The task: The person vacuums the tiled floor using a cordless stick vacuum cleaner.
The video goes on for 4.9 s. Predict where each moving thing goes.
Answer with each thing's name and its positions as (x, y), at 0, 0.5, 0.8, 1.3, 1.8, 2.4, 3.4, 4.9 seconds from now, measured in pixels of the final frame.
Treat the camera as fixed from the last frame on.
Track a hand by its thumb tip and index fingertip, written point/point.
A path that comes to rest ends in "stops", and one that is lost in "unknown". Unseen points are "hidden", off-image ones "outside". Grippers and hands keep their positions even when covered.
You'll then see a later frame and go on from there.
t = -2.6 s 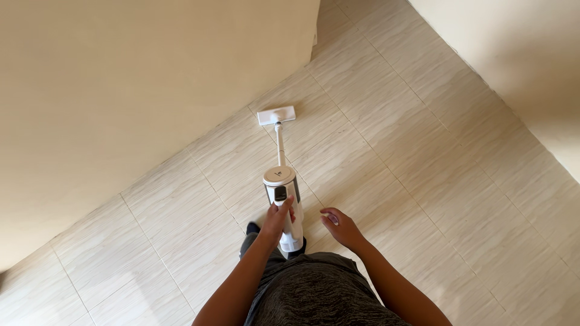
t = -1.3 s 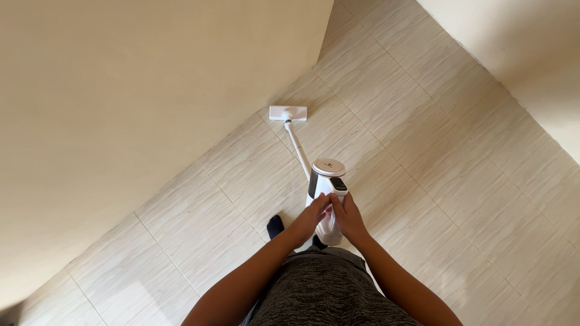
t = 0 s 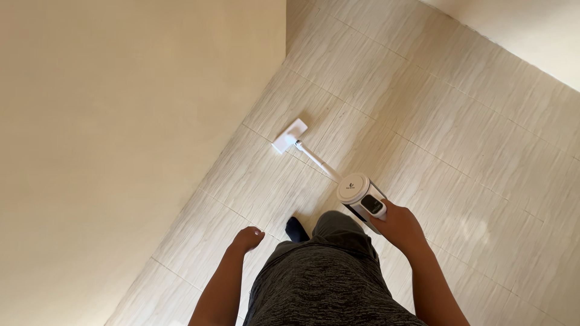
white cordless stick vacuum cleaner: (356, 191) (348, 192) (345, 185) (341, 177) (338, 171) (343, 193) (358, 211) (355, 214)
left hand: (265, 233)/(260, 234) (265, 242)/(260, 242) (265, 243)/(260, 242) (274, 249)/(269, 248) (279, 243)/(274, 242) (275, 242)/(269, 239) (280, 243)/(276, 242) (277, 251)/(273, 249)
right hand: (368, 215)/(376, 207) (361, 217)/(369, 212) (359, 210)/(368, 207) (355, 202)/(363, 198) (354, 195)/(359, 188) (359, 218)/(365, 211) (372, 237)/(380, 231) (360, 243)/(367, 235)

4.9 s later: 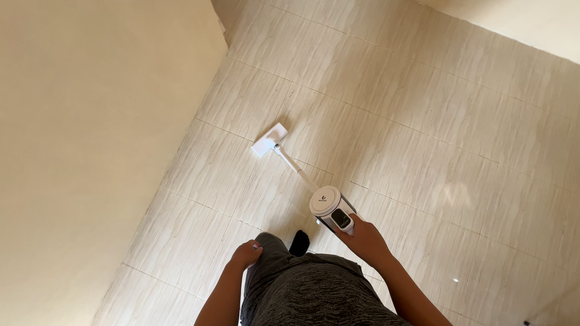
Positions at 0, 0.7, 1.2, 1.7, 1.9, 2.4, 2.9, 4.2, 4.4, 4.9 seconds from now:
white cordless stick vacuum cleaner: (328, 203) (322, 199) (313, 179) (310, 167) (315, 161) (312, 161) (282, 168) (284, 191) (283, 193) (278, 190)
left hand: (262, 247)/(258, 245) (257, 254)/(254, 252) (256, 243)/(252, 241) (307, 201)/(306, 197) (323, 196)/(321, 189) (330, 204)/(322, 190) (302, 197)/(294, 193) (291, 207)/(290, 207) (288, 206)/(288, 207) (280, 204)/(280, 204)
right hand: (335, 230)/(342, 222) (328, 226)/(335, 220) (319, 204)/(325, 196) (312, 189)/(318, 187) (314, 182)/(321, 188) (320, 187)/(323, 186) (342, 217)/(345, 215) (334, 265)/(336, 265) (321, 272)/(323, 273) (320, 254)/(322, 261)

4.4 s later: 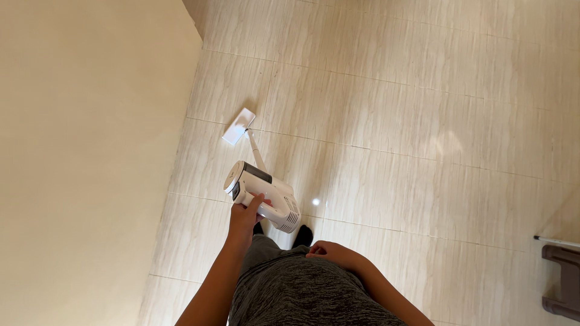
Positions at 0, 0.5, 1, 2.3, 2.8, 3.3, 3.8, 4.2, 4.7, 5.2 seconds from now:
white cordless stick vacuum cleaner: (254, 183) (249, 181) (234, 170) (229, 175) (226, 184) (238, 191) (243, 182) (240, 179) (215, 179) (199, 161)
left hand: (260, 195)/(262, 196) (253, 195)/(254, 195) (237, 184)/(238, 184) (238, 189)/(240, 189) (245, 209)/(240, 211) (254, 220)/(249, 221) (252, 209)/(249, 209) (251, 204)/(248, 204) (224, 207)/(223, 208) (209, 189)/(207, 189)
right hand: (307, 254)/(312, 256) (307, 238)/(312, 244) (319, 232)/(325, 225) (325, 230)/(326, 220) (325, 244)/(327, 235) (341, 257)/(344, 252) (324, 258)/(328, 252) (296, 249)/(301, 243) (272, 252)/(276, 249) (257, 247)/(262, 246)

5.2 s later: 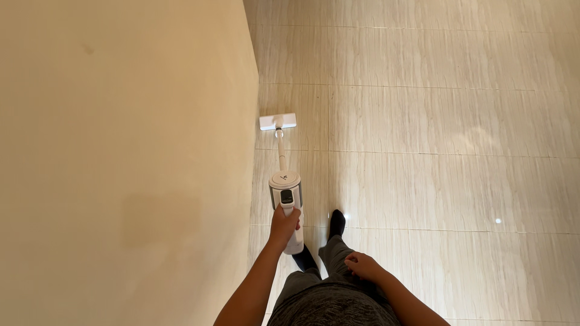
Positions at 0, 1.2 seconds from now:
white cordless stick vacuum cleaner: (285, 185) (287, 160)
left hand: (298, 210)/(295, 210) (297, 178)/(293, 186)
right hand: (344, 261)/(345, 259) (371, 222)/(371, 222)

